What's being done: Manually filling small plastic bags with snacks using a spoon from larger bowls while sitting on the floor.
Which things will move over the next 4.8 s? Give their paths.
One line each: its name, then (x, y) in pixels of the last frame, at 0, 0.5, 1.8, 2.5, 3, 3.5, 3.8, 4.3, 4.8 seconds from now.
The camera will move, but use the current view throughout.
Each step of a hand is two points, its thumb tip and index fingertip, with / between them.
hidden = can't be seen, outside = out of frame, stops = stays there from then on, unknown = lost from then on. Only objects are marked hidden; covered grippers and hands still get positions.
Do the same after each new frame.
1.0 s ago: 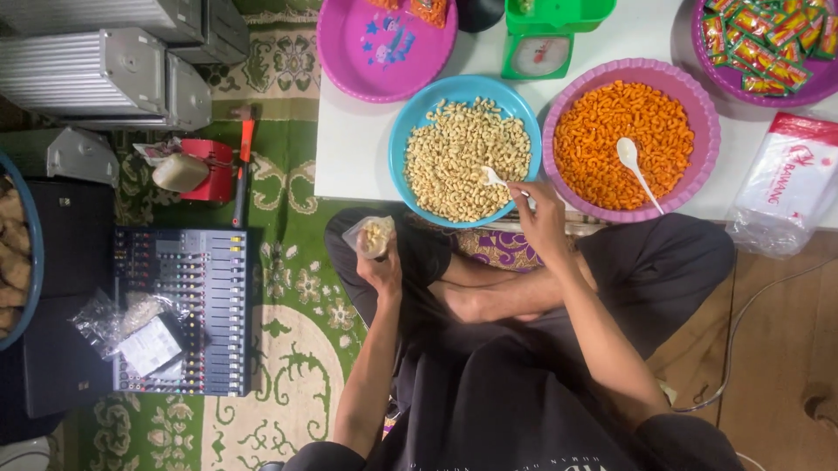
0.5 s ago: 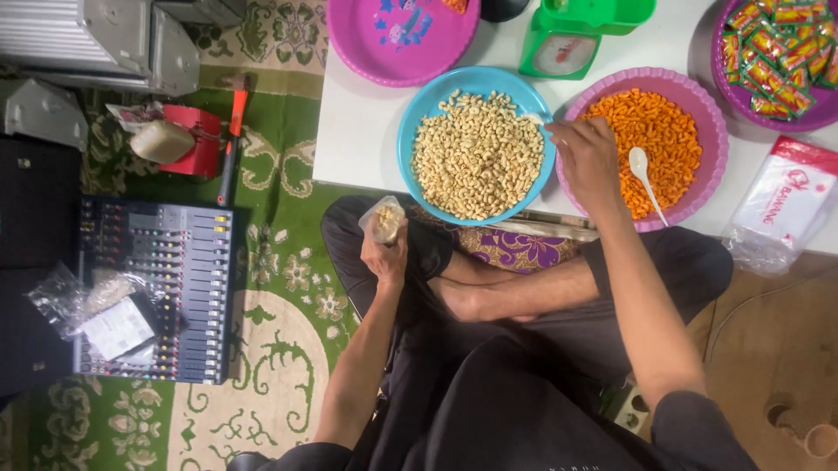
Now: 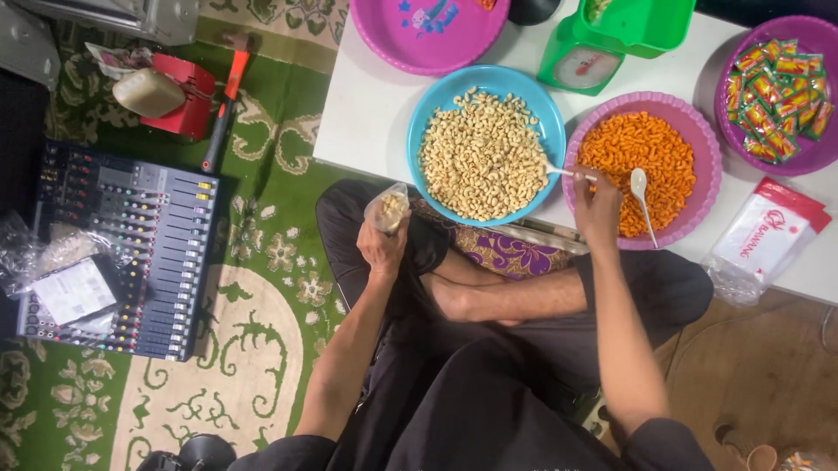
white plastic spoon: (562, 171) (515, 174) (541, 109) (494, 155) (499, 87) (470, 137) (500, 154) (512, 111) (538, 140)
right hand: (580, 176)/(567, 172) (534, 190)/(519, 177) (562, 123)/(556, 113) (512, 160)/(499, 155) (525, 92)/(514, 85) (484, 130)/(470, 130) (523, 164)/(514, 156) (540, 117)/(531, 112) (565, 158)/(555, 149)

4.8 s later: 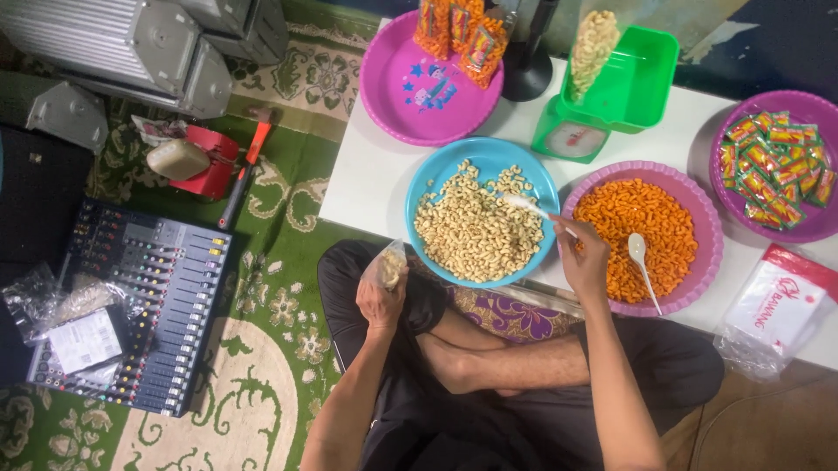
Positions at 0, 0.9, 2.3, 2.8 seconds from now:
white plastic spoon: (532, 207) (522, 241) (542, 263) (530, 282)
small clear plastic bag partly filled with pale snacks: (389, 267) (381, 260) (384, 271) (445, 295)
left hand: (407, 266)/(377, 262) (401, 262)/(372, 255) (407, 283)/(380, 264) (452, 318)/(441, 283)
right hand: (559, 224)/(549, 215) (542, 267)/(530, 254) (570, 284)/(565, 273) (569, 307)/(565, 294)

